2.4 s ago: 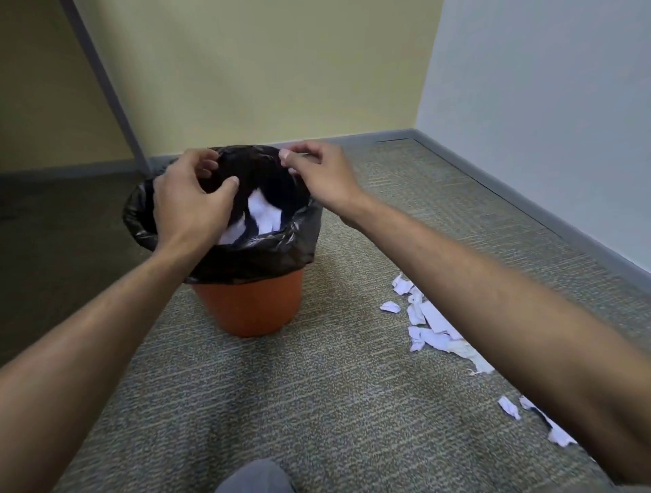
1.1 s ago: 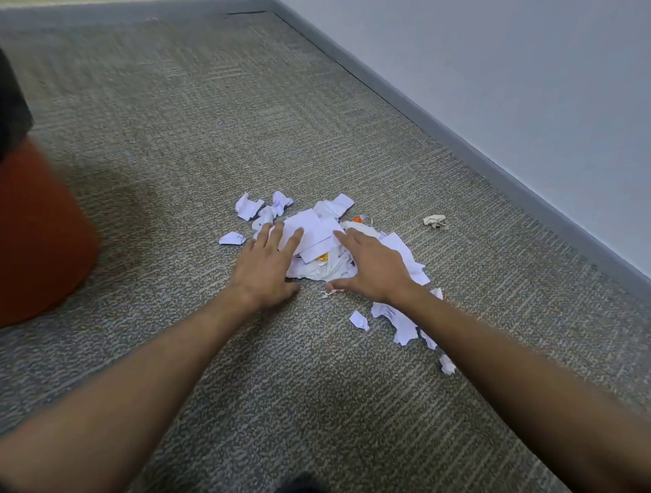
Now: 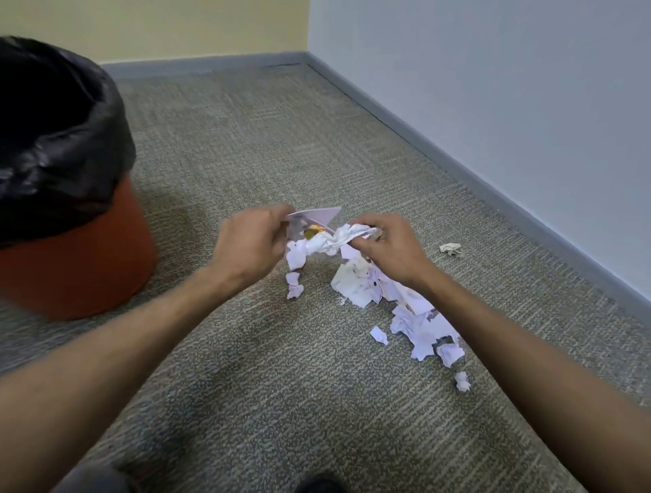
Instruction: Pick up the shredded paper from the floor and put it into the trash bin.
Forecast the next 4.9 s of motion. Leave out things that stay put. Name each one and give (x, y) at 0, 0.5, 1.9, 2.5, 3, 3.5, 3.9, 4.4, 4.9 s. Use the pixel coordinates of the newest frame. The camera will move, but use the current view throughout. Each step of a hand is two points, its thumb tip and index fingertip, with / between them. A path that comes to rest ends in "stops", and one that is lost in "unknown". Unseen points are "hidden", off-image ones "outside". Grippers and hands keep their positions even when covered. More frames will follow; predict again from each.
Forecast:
bunch of paper sheets and crumpled tissue: (323, 230) (165, 128) hidden hidden hidden hidden hidden hidden hidden
gold foil wrapper: (313, 232) (280, 337) (280, 337) (284, 332) (251, 302) outside hidden hidden hidden
left hand: (289, 218)/(296, 211) (134, 131)/(146, 144) (113, 362)/(115, 346) (102, 361)/(45, 337) (122, 327)/(126, 314) outside (34, 139)/(12, 101) (304, 304)/(298, 285) (390, 340)/(382, 313)
right hand: (351, 238)/(348, 239) (244, 148)/(239, 147) (271, 306)/(270, 294) (285, 337)/(287, 322) (263, 313)/(262, 299) (38, 109)/(42, 88) (112, 125)/(111, 120) (374, 280)/(375, 269) (409, 344)/(419, 307)

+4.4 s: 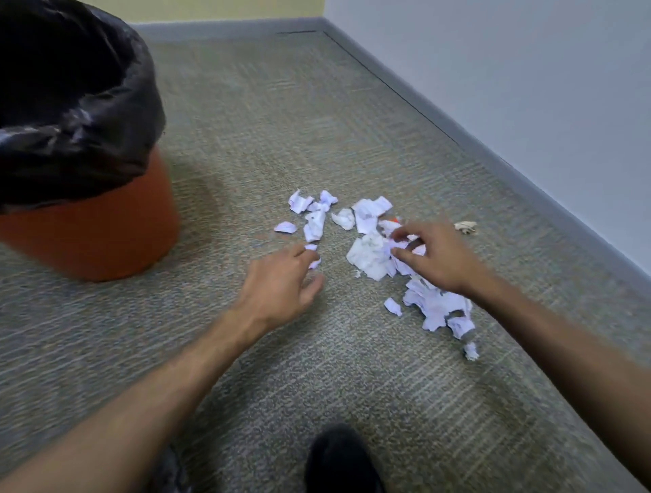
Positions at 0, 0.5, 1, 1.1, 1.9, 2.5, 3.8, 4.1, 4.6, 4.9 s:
small white paper scrap: (393, 306) (393, 306) (387, 294) (385, 292) (399, 290) (376, 283) hidden hidden hidden hidden
left hand: (326, 272)/(318, 254) (404, 311)/(396, 286) (390, 296)/(385, 290) (388, 293)/(384, 287) (399, 292)/(400, 283) (376, 288)/(376, 277) outside (177, 141)/(167, 128) (360, 263)/(357, 249) (420, 319)/(418, 278)
right hand: (393, 252)/(394, 242) (422, 315)/(432, 281) (413, 291)/(407, 272) (417, 289)/(408, 276) (425, 274)/(426, 264) (408, 268)/(410, 266) (4, 14)/(29, 31) (234, 126)/(239, 131) (419, 272)/(421, 262) (437, 308)/(458, 271)

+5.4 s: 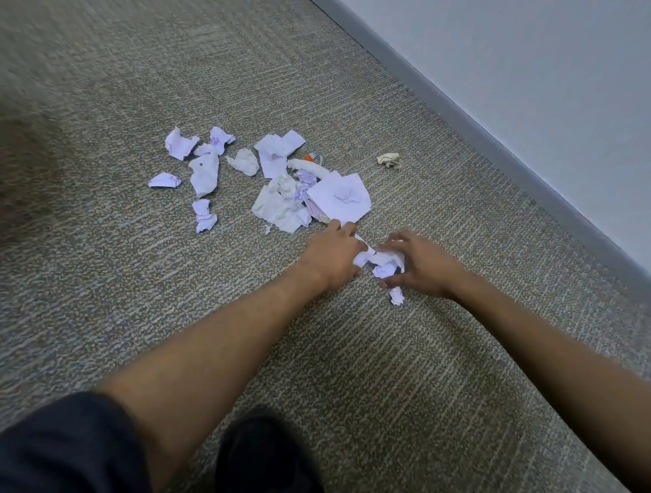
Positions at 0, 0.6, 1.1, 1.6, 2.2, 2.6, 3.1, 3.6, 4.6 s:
bunch of torn paper pieces: (379, 261) (333, 200) outside hidden hidden hidden hidden hidden hidden
small paper ball: (397, 296) (397, 296) (397, 296) (397, 296) (397, 296) (397, 296) (397, 296) (377, 263) (303, 160)
twisted paper scrap: (204, 215) (204, 215) (204, 215) (204, 215) (204, 215) (204, 215) (204, 215) (204, 215) (192, 178)
left hand: (364, 268)/(366, 243) (311, 212)/(312, 213) outside unknown
right hand: (379, 284)/(377, 243) (329, 220)/(330, 217) outside/(52, 28) outside outside (272, 171)/(269, 147) (382, 283)/(383, 256) (370, 278)/(370, 262) (293, 165)/(298, 162)

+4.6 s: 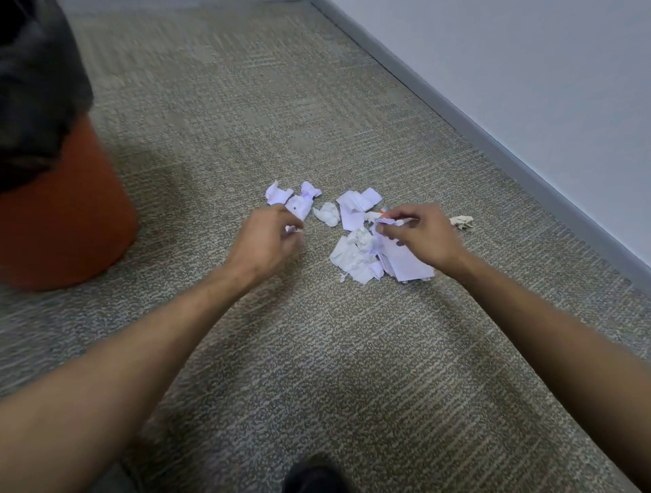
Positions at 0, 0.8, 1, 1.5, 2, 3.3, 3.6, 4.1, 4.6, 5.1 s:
small paper ball: (388, 222) outside hidden hidden hidden hidden hidden hidden hidden hidden
twisted paper scrap: (291, 229) outside hidden hidden hidden hidden hidden hidden hidden hidden
small flat paper scrap: (261, 225) (261, 225) (261, 225) (261, 225) hidden (161, 103) outside hidden hidden hidden
long crumpled paper piece: (299, 206) (299, 206) (299, 206) (299, 206) (299, 206) (188, 62) outside hidden hidden hidden
small tissue wad: (327, 213) (327, 213) (327, 213) (327, 213) (327, 213) (238, 88) outside hidden hidden hidden
left hand: (300, 231)/(301, 222) outside outside (218, 205)/(211, 190) (299, 232)/(267, 206) (158, 84)/(162, 94) outside outside (279, 221)/(272, 205) (357, 270)/(353, 219)
right hand: (378, 225)/(382, 223) outside outside (285, 184)/(290, 175) (346, 236)/(349, 209) (235, 88)/(241, 82) outside (51, 7)/outside (369, 218)/(369, 210) (418, 266)/(416, 233)

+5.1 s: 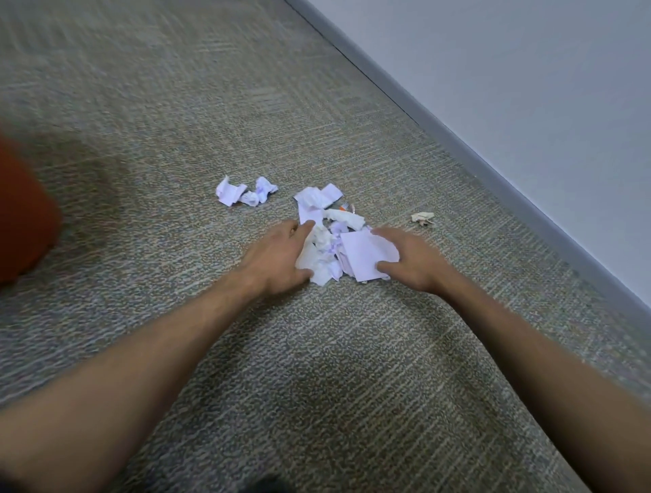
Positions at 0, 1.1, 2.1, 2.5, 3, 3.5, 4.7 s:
large crumpled tissue with scraps: (319, 254) (281, 214) outside hidden hidden hidden hidden
square paper sheet: (368, 254) (345, 213) hidden outside hidden hidden hidden
rectangular paper piece with scrap: (310, 204) (310, 204) (310, 204) (310, 204) (310, 204) (310, 204) (281, 176)
left hand: (313, 271)/(309, 216) (260, 215)/(278, 203) unknown
right hand: (377, 265)/(376, 231) (352, 203)/(352, 195) unknown

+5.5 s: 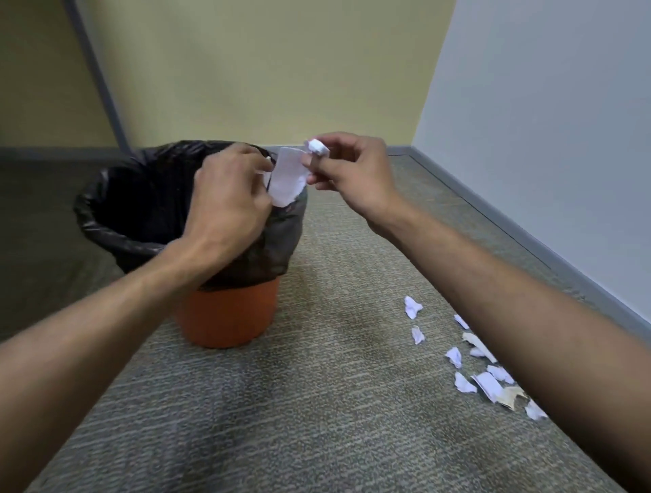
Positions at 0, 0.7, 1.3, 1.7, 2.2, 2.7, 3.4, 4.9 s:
crinkled paper scrap: (412, 306) (412, 306) (412, 306) (412, 306) (412, 306) (421, 318) (349, 202) hidden
small torn paper bits: (464, 383) (464, 383) (464, 383) (464, 383) (461, 372) (462, 340) (383, 216) hidden
left hand: (256, 174)/(269, 167) (304, 218)/(298, 209) (421, 327)/(414, 313) (431, 351)/(415, 315) (427, 333)/(420, 322) (426, 325)/(422, 322) (365, 206)/(357, 199) (478, 382)/(459, 350)
right hand: (306, 160)/(307, 150) (360, 204)/(360, 197) (471, 347)/(471, 336) (462, 398)/(447, 339) (452, 375)/(446, 360) (455, 343)/(454, 331) (373, 216)/(377, 199) (527, 383)/(541, 374)

